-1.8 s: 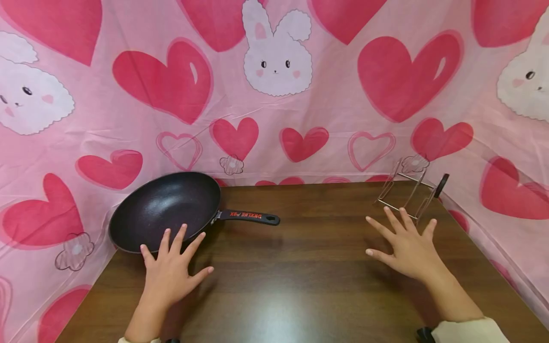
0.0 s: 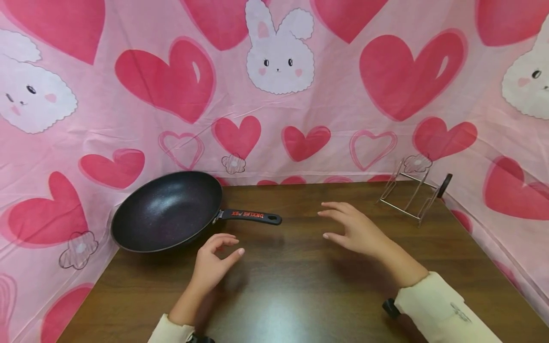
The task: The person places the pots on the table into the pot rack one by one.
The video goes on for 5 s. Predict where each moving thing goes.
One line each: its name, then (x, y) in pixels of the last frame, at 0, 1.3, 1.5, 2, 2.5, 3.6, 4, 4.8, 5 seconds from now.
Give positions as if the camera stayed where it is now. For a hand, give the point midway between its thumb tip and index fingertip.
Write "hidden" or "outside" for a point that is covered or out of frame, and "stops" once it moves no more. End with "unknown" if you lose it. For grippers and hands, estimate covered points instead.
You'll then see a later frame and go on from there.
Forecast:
black wok with long handle: (171, 212) (171, 212) (171, 213) (172, 210) (175, 208) (170, 207) (163, 191) (182, 160) (213, 154)
left hand: (239, 249) (234, 223) (235, 218) (234, 217) (230, 221) (225, 227) (225, 224) (245, 238) (256, 240)
right hand: (322, 227) (274, 217) (270, 218) (268, 229) (267, 241) (251, 247) (251, 251) (256, 270) (259, 274)

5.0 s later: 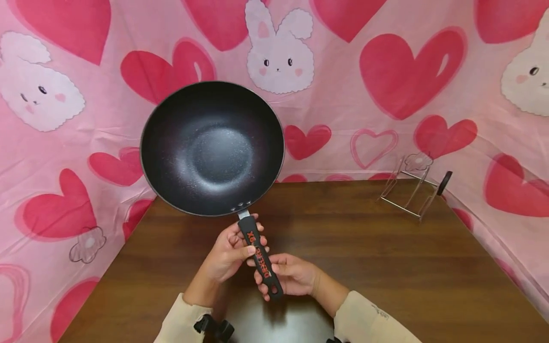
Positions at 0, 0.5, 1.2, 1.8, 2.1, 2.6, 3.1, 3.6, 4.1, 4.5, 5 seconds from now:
black wok with long handle: (214, 151) (250, 139) (269, 138) (281, 143) (309, 137) (347, 130) (389, 120) (435, 103) (440, 106) (427, 126) (407, 155)
left hand: (256, 235) (269, 234) (279, 234) (290, 239) (301, 235) (328, 232) (355, 226) (382, 210) (391, 200) (387, 209) (377, 222)
right hand: (258, 268) (270, 266) (275, 274) (286, 279) (290, 281) (313, 269) (335, 261) (355, 239) (363, 229) (359, 236) (348, 246)

